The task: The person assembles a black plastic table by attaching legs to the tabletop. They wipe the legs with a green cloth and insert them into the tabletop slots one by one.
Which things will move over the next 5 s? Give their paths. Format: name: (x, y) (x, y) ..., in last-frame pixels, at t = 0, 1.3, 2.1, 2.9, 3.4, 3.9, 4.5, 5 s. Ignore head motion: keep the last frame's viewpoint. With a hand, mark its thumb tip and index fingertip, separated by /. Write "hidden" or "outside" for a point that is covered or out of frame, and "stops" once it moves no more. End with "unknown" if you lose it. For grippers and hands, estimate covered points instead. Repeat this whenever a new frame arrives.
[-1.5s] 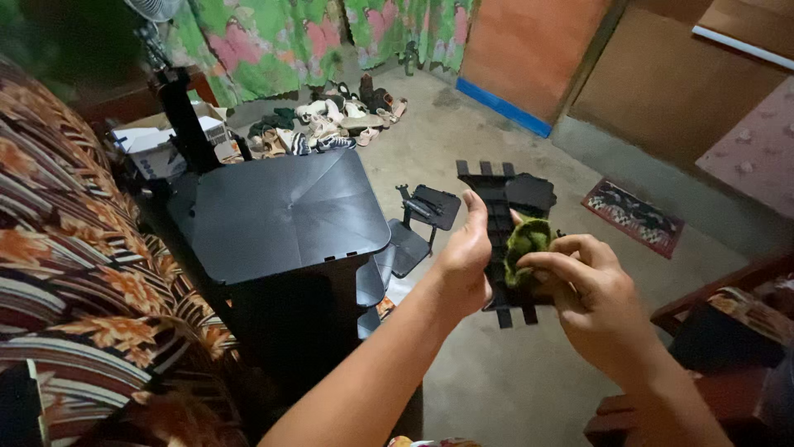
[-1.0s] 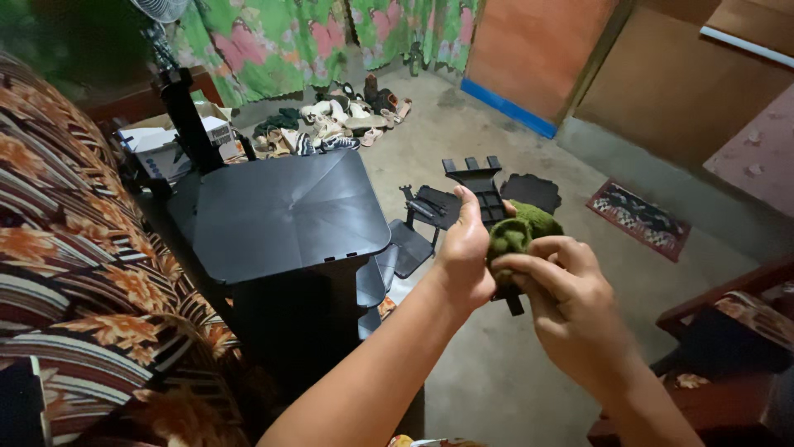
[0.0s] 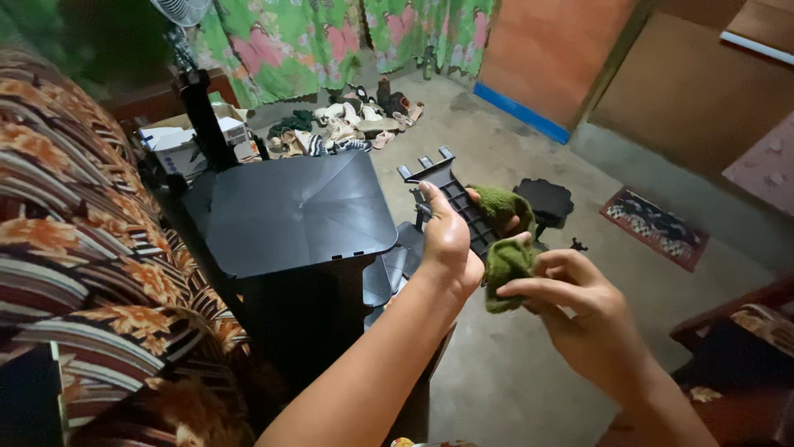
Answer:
green cloth: (509, 251) (469, 238) (427, 215) (417, 215) (409, 218) (398, 220) (395, 217) (397, 224)
black plastic table leg: (471, 223) (359, 151) (307, 121) (313, 130) (310, 121) (323, 120) (302, 107) (313, 114)
left hand: (420, 185)/(475, 196) (350, 138)/(349, 133) (297, 109)/(295, 116) (303, 115)/(299, 108) (299, 106)/(292, 102) (316, 131)/(313, 124) (300, 116)/(296, 106) (306, 125)/(301, 115)
right hand: (530, 309)/(509, 292) (485, 219)/(476, 190) (433, 184)/(426, 176) (419, 183)/(413, 176) (395, 190)/(385, 188) (362, 187)/(380, 178) (368, 184)/(374, 179) (370, 191)/(375, 182)

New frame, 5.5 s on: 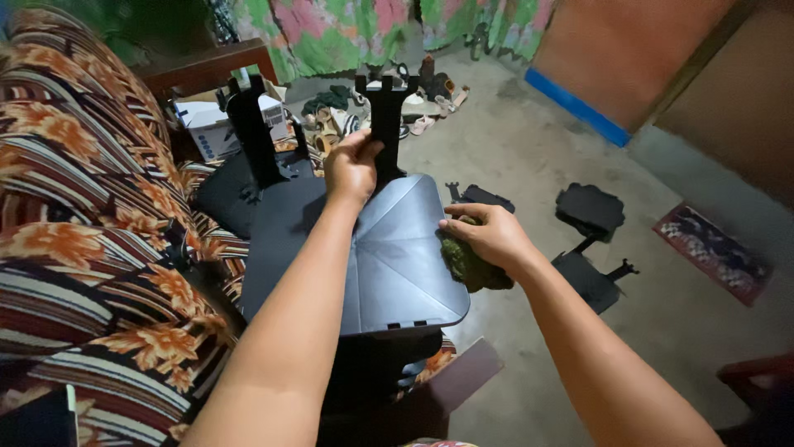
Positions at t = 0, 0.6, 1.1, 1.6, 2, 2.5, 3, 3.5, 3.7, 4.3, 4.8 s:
green cloth: (471, 263) (557, 259) (681, 375) outside outside outside outside (639, 415) (620, 369) (681, 315) (613, 312)
black plastic table leg: (386, 128) (395, 102) stops
black plastic table leg: hidden hidden hidden hidden outside outside outside (638, 435) (600, 404) (630, 358) (565, 280)
left hand: (377, 146)/(372, 134) (424, 170)/(397, 142) (664, 344)/(672, 321) outside outside outside outside outside/(651, 411) (617, 431)/(612, 376) (664, 388)/(641, 345) (580, 272)/(541, 231)
right hand: (442, 221)/(446, 209) (611, 221)/(576, 218) (733, 383)/(712, 346) outside outside outside outside (694, 422)/(699, 367) (666, 364)/(664, 336) (710, 264)/(682, 269) (643, 299)/(611, 247)

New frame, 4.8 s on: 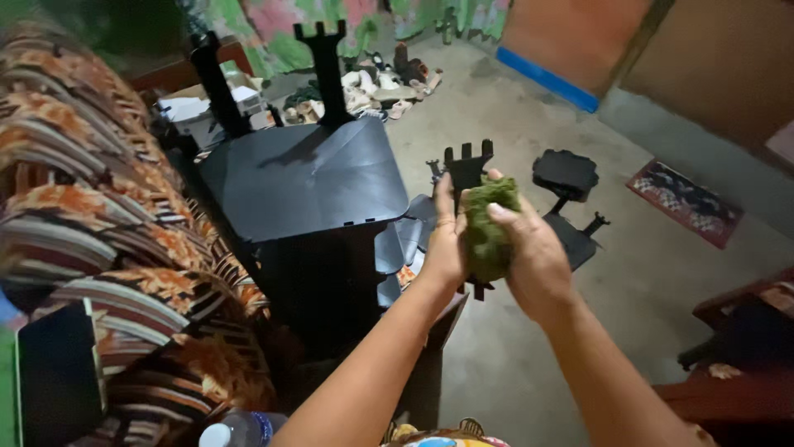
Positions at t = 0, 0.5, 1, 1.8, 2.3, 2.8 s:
green cloth: (489, 228) (459, 257) (483, 286) (532, 249) (465, 245) (505, 233)
black plastic table leg: (471, 217) (430, 216) (440, 219) (443, 242) (450, 257) (449, 283)
left hand: (470, 202)/(453, 178) (411, 175)/(454, 162) (418, 179)/(452, 197) (418, 203)/(446, 203) (427, 209)/(456, 262) (436, 219)/(471, 244)
right hand: (503, 211)/(491, 178) (479, 274)/(461, 223) (477, 278)/(459, 233) (565, 221)/(539, 180) (466, 236)/(476, 190) (532, 194)/(501, 189)

